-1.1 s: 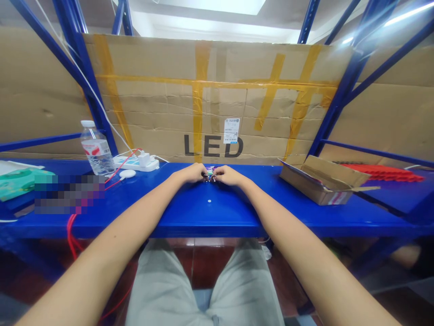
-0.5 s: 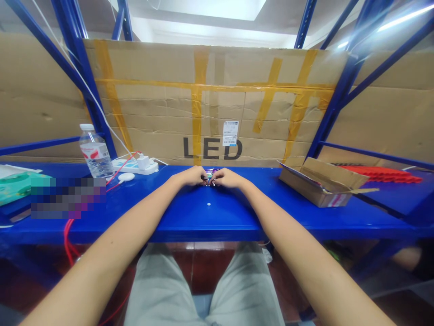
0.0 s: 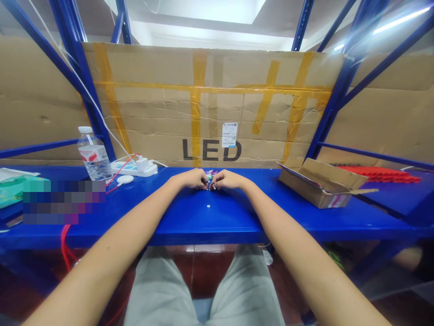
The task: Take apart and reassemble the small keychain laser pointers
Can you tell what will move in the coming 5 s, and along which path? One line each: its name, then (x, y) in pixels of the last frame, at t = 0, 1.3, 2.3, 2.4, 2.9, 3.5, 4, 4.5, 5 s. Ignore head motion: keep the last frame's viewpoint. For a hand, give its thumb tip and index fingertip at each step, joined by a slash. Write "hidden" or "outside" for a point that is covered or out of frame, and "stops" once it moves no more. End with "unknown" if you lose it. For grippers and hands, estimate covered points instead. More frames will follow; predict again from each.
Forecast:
black laser pointer body: (205, 182) (210, 169) (205, 170) (206, 171) (205, 174) (209, 173) (211, 175) (212, 174) (202, 175)
black pointer cap with keychain: (213, 184) (217, 173) (213, 176) (214, 177) (213, 179) (215, 179) (217, 179) stops
left hand: (203, 188)/(205, 190) (218, 177)/(212, 175) (211, 180)/(211, 179) (211, 180)/(210, 179) (210, 183)/(208, 181) (213, 180)/(212, 180) (214, 180)/(213, 181) (214, 179)/(215, 179) (206, 184)/(205, 181)
right hand: (216, 187)/(211, 189) (213, 174)/(217, 175) (212, 180)/(215, 178) (213, 180)/(213, 178) (215, 182)/(212, 184) (215, 183)/(213, 183) (213, 183)/(216, 185) (213, 183)/(217, 185) (218, 184)/(219, 184)

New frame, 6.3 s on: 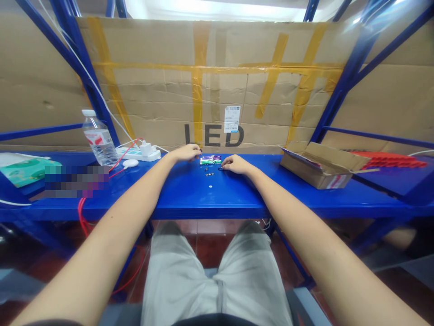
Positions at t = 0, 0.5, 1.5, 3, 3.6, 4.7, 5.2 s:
black laser pointer body: (199, 150) (194, 173) (195, 173) (196, 172) (196, 172) stops
green laser pointer body: (209, 163) (209, 163) (209, 163) (209, 163) (209, 163) (212, 163) (216, 153)
green pointer cap with keychain: (218, 163) (218, 163) (218, 163) (218, 163) (218, 163) (220, 162) (221, 153)
left hand: (202, 156)/(200, 157) (203, 173)/(199, 171) (201, 164)/(203, 165) (195, 170)/(198, 169) (197, 169)/(199, 169) (210, 166)/(205, 166) (215, 155)/(218, 153)
right hand: (223, 168)/(221, 168) (222, 162)/(217, 161) (226, 159)/(222, 161) (225, 164)/(222, 166) (225, 165)/(223, 167) (226, 163)/(221, 163) (218, 160)/(216, 156)

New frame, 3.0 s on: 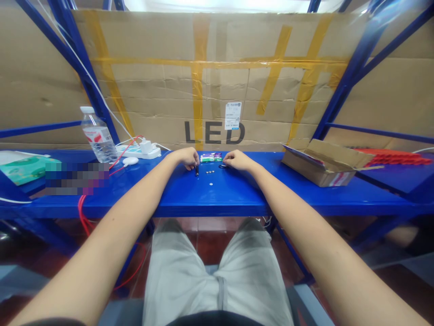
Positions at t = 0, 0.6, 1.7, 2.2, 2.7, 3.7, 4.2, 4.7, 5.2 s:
green laser pointer body: (209, 160) (209, 160) (213, 160) (217, 151) (216, 153) (210, 159) (211, 164) (209, 163) (208, 162)
green pointer cap with keychain: (218, 159) (218, 159) (221, 160) (222, 151) (223, 154) (227, 154) stops
left hand: (196, 168)/(199, 166) (197, 167)/(200, 167) (210, 164)/(206, 164) (215, 152)/(219, 150) (218, 155)/(219, 156) (211, 162)/(212, 164) (210, 167)/(214, 170) (206, 167)/(214, 167) (205, 166)/(212, 167)
right hand: (225, 162)/(223, 164) (225, 162)/(223, 165) (227, 160)/(222, 161) (219, 157)/(217, 154) (217, 156)/(224, 157) (223, 157)/(226, 160) stops

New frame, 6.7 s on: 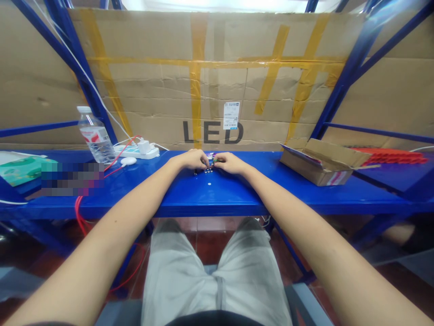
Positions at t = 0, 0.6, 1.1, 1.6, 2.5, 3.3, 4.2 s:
green laser pointer body: (204, 163) (205, 163) (202, 162) (203, 163) (203, 159) (187, 169) (192, 171)
left hand: (203, 167)/(209, 168) (205, 169)/(210, 170) (203, 169)/(206, 168) (203, 171)/(204, 170) (203, 156)/(207, 156) (188, 170)/(189, 169) (191, 170)/(194, 170)
right hand: (213, 165)/(212, 165) (214, 166)/(213, 167) (214, 165)/(214, 167) (214, 166)/(214, 168) (221, 157)/(223, 161) stops

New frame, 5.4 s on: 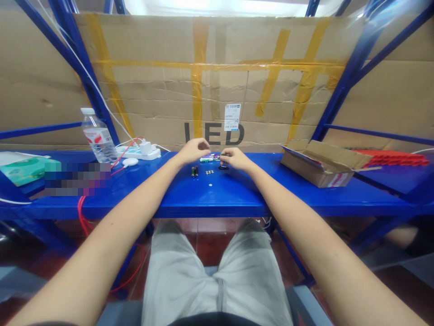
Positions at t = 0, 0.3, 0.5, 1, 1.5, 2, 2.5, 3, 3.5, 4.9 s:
green pointer cap with keychain: (223, 154) (219, 153) (219, 152) (216, 152) (219, 151) (218, 151) (226, 156) (225, 164) stops
left hand: (210, 153)/(209, 150) (218, 156)/(218, 155) (216, 155)/(216, 154) (215, 152)/(214, 153) (217, 155)/(215, 155) (214, 156)/(213, 156) (191, 158)/(192, 155) (190, 166)/(191, 166) (192, 166)/(193, 168) (206, 164)/(209, 165)
right hand: (219, 158)/(221, 161) (217, 156)/(219, 159) (220, 156)/(215, 153) (218, 157)/(211, 155) (218, 155)/(214, 158) (220, 155)/(218, 158) (227, 153)/(225, 155) (227, 165)/(225, 164) stops

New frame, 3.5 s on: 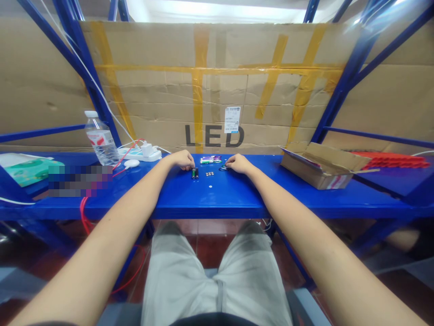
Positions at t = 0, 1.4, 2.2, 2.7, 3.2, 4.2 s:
silver laser pointer: (207, 161) (209, 162) (220, 159) (219, 158) (217, 157) (211, 164)
left hand: (193, 167)/(194, 169) (206, 166)/(209, 167) (218, 158)/(221, 159) (217, 161)/(218, 163) (216, 158)/(218, 162) (209, 167)/(213, 170)
right hand: (227, 165)/(225, 166) (226, 164)/(225, 166) (219, 163)/(224, 163) stops

